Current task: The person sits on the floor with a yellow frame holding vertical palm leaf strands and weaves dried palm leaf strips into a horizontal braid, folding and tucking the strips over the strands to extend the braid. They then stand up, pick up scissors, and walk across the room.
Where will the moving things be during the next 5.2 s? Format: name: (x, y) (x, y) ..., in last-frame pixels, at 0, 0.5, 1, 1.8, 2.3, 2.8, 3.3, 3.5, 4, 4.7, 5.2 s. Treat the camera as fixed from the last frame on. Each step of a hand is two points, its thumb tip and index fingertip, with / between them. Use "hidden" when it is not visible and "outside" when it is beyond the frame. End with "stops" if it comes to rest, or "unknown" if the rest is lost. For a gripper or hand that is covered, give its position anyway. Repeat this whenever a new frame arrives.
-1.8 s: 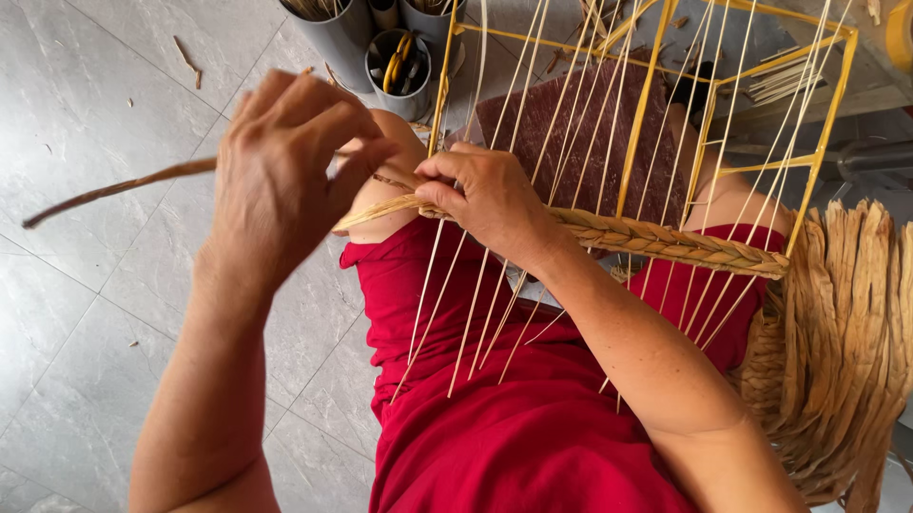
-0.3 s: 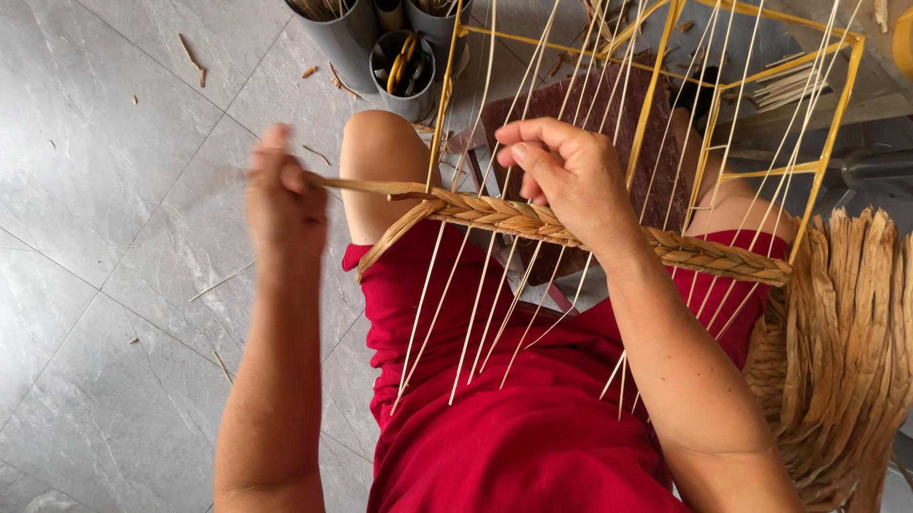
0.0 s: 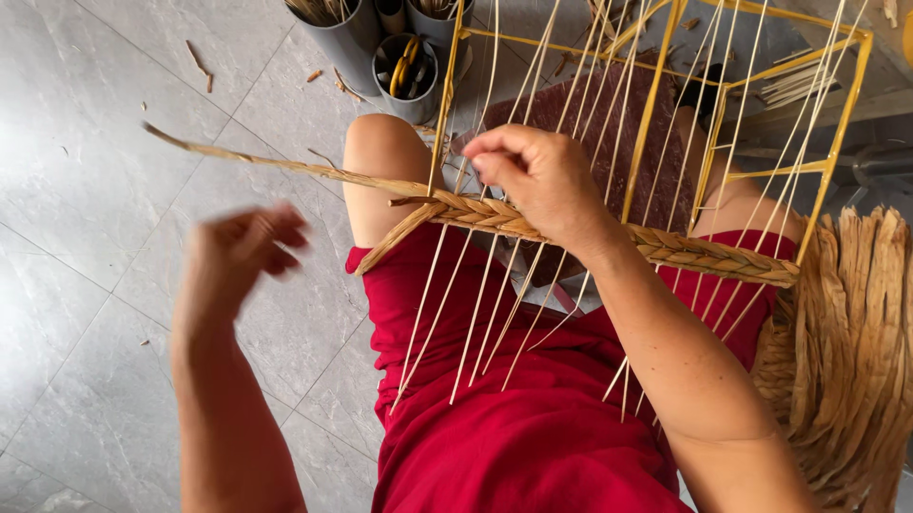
long dried palm leaf strip: (285, 164) (307, 161) (299, 130) (373, 125) (474, 116) (515, 151) (533, 330) (552, 377) (582, 292) (598, 285) (618, 231)
short dried palm leaf strip: (394, 237) (353, 244) (349, 226) (241, 187) (273, 143) (300, 108) (628, 105) (541, 68) (471, 46) (518, 208) (513, 209)
left hand: (280, 206)/(300, 219) (432, 226)/(413, 201) (419, 200)/(416, 191) (422, 183)/(432, 178) (422, 183)/(434, 203) (417, 188)/(424, 163) (449, 174)/(445, 165) (441, 171)/(439, 166) (433, 160)/(439, 161) (468, 164)/(475, 172) (461, 169)/(464, 171)
right hand: (477, 158)/(468, 156) (400, 175)/(428, 178) (402, 168)/(403, 165) (449, 134)/(441, 116) (463, 154)/(473, 94) (510, 244)/(506, 244) (515, 355)/(511, 368) (548, 351)/(540, 363) (474, 148)/(466, 148) (526, 210)/(532, 194) (540, 222)/(529, 212)

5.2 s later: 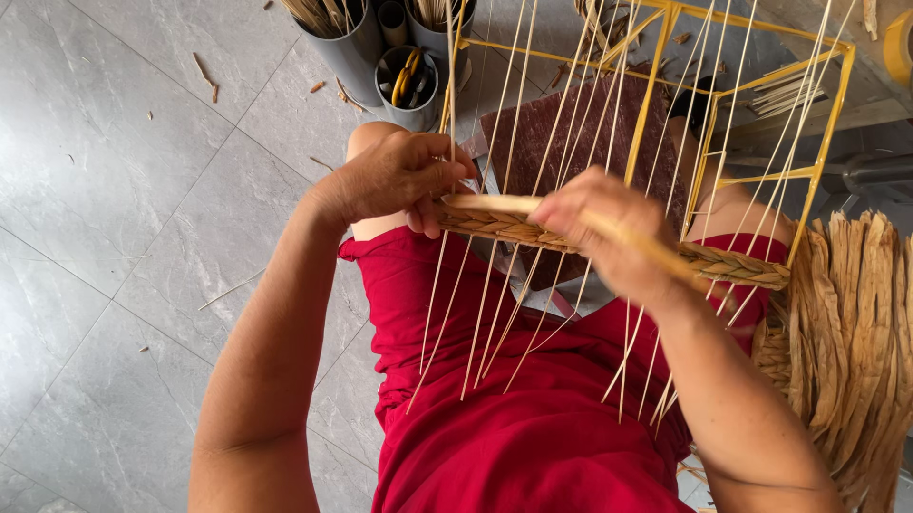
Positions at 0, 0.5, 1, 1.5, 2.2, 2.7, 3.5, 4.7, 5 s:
long dried palm leaf strip: (613, 232) (624, 126) (608, 75) (578, 194) (541, 203) (549, 216) (560, 233) (577, 197) (663, 146)
short dried palm leaf strip: (508, 205) (500, 206) (525, 230) (568, 251) (558, 241) (544, 165) (524, 196) (521, 206) (521, 210)
left hand: (460, 173)/(464, 176) (468, 183)/(463, 184) (466, 172)/(465, 178) (484, 192)/(493, 187) (486, 175)/(478, 154) (503, 189)/(487, 186) (491, 189)/(487, 185) (503, 203)/(504, 192) (512, 189)/(503, 190)
right hand: (537, 224)/(527, 214) (513, 166)/(494, 147) (575, 139)/(556, 144) (563, 199)/(570, 176) (565, 248)/(576, 227) (546, 187)/(548, 176) (532, 173)/(536, 163) (575, 198)/(572, 189) (540, 194)/(539, 187)

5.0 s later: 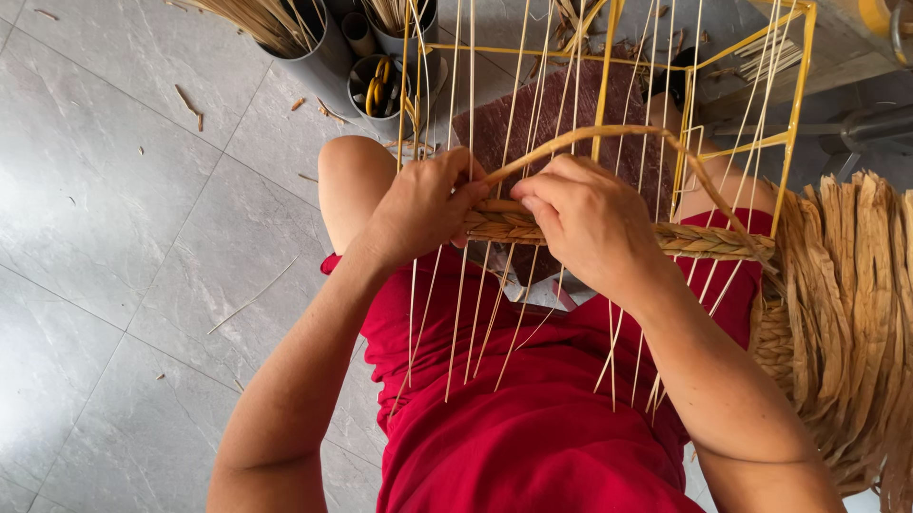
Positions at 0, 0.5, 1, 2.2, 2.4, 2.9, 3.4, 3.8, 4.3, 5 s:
long dried palm leaf strip: (628, 130) (617, 117) (722, 141) (720, 168) (720, 168) (720, 168) (714, 231) (678, 231) stops
short dried palm leaf strip: (499, 207) (541, 236) (562, 244) (584, 144) (572, 127) (526, 196) (535, 216) (544, 221) stops
left hand: (490, 187)/(481, 188) (476, 181)/(476, 176) (492, 197)/(496, 188) (510, 199)/(502, 197) (495, 196)/(494, 195) (506, 197)/(496, 196) (505, 174)/(506, 160) (402, 259)/(399, 262) (502, 281)/(520, 285) (530, 295)/(545, 285)
right hand: (517, 190)/(515, 182) (566, 127)/(549, 134) (556, 190)/(555, 173) (541, 188)/(542, 184) (522, 178)/(522, 166) (533, 181)/(537, 165) (565, 221)/(589, 224) (521, 168)/(525, 165) (483, 161)/(486, 166) (522, 147)/(527, 159)

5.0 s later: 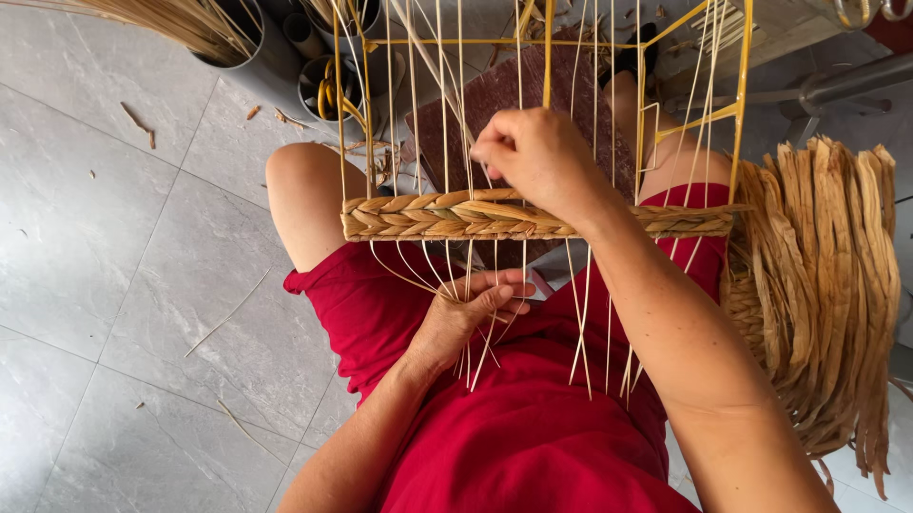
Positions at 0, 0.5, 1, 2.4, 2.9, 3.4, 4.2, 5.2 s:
yellow wire frame with strands and braid: (546, 121) (540, 119) (520, 131) (544, 127) (544, 127) (547, 120) stops
long dried palm leaf strip: (642, 211) (642, 211) (582, 229) (623, 278) (583, 316) (545, 351) (579, 302) (579, 302)
long dried palm leaf strip: hidden hidden hidden (730, 243) (730, 289) (723, 260) (706, 286) (713, 282)
left hand: (505, 288)/(520, 276) (516, 286)/(528, 290) (497, 294)/(510, 302) (452, 345)/(444, 293) (495, 278)/(491, 243) (483, 246)/(482, 233) (462, 126)/(461, 109) (315, 65)/(321, 55)
right hand: (481, 139)/(488, 151) (520, 133)/(522, 143) (572, 249)/(575, 239) (771, 279)/(797, 274) (564, 255)/(571, 241) (534, 210)/(523, 197) (515, 200)/(509, 192) (517, 199)/(522, 189)

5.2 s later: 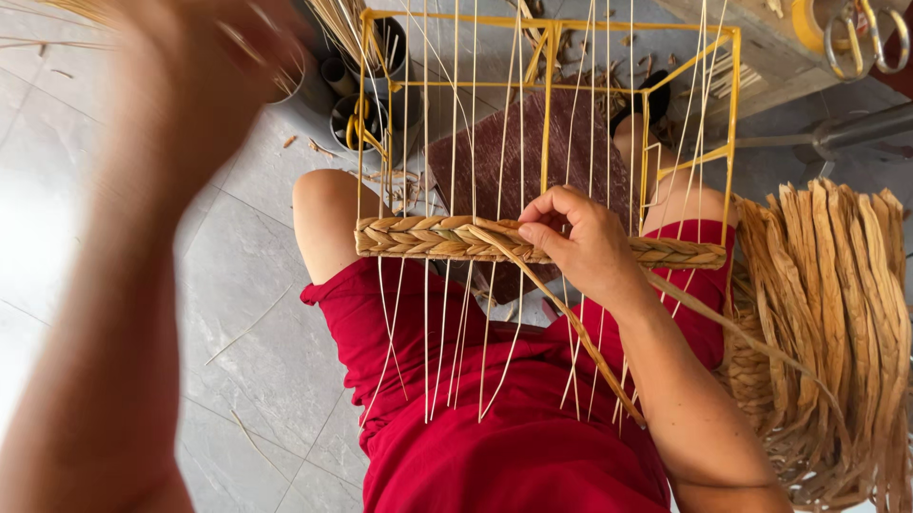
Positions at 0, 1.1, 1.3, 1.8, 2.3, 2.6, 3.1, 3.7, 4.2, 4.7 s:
long dried palm leaf strip: (578, 328) (578, 328) (555, 353) (573, 219) (576, 206) (573, 165) (685, 232) (547, 238) (527, 243) (556, 272)
long dried palm leaf strip: (713, 316) (679, 254) (672, 255) (557, 235) (672, 257) (672, 301) (612, 268) (704, 274) (679, 144) (617, 131)
thin pale reed stick: hidden (436, 232) (474, 138) hidden hidden hidden hidden hidden hidden hidden
left hand: (339, 101)/(345, 93) (473, 248)/(467, 240) (481, 225)/(468, 214) (498, 231)/(500, 227) (484, 228)/(483, 225) (493, 220)/(492, 223) (497, 197)/(496, 208) (495, 215)/(502, 182) (515, 231)/(509, 233) (502, 234)/(502, 229)
right hand: (522, 228)/(527, 219) (488, 237)/(494, 230) (485, 243)/(503, 229) (568, 220)/(571, 214) (510, 173)/(510, 170) (573, 181)/(555, 186) (580, 247)/(582, 240) (570, 258)/(580, 254) (540, 233)/(550, 227) (537, 176)/(533, 171)

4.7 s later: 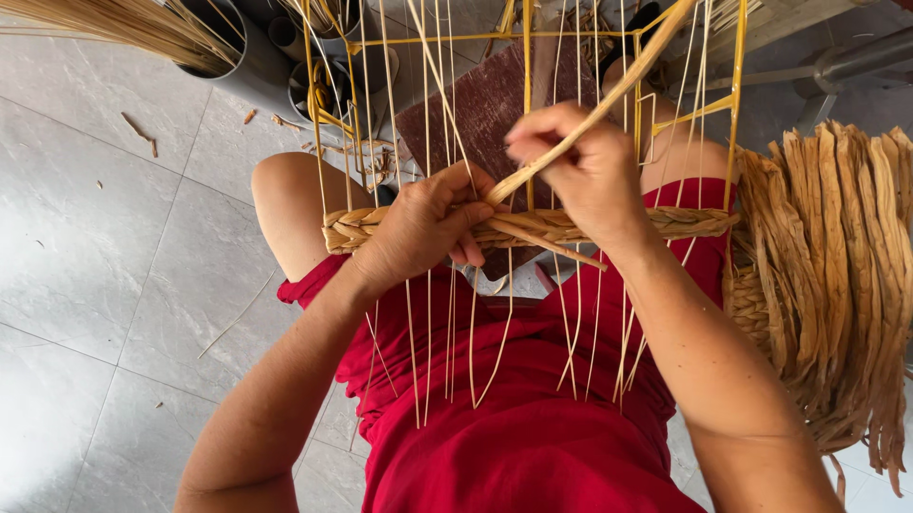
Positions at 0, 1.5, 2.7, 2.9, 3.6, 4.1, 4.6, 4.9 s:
long dried palm leaf strip: (549, 245) (537, 220) (546, 64) (551, 64) (564, 117) (689, 182) (689, 182) hidden
long dried palm leaf strip: (613, 97) (678, 183) (711, 215) (711, 215) (711, 215) (711, 215) (798, 187) (688, 90)
left hand: (489, 207)/(488, 201) (498, 190)/(499, 161) (514, 183)/(507, 189) (512, 194)/(513, 192) (517, 206)/(516, 203) (482, 188)/(494, 172) (547, 204)/(545, 193) (539, 194)/(532, 192)
right hand: (523, 142)/(518, 136) (554, 239)/(567, 224) (542, 177)/(551, 111) (528, 172)/(535, 107) (563, 220)/(568, 215) (835, 208)/(855, 187) (600, 209)/(606, 197) (564, 197)/(560, 190)

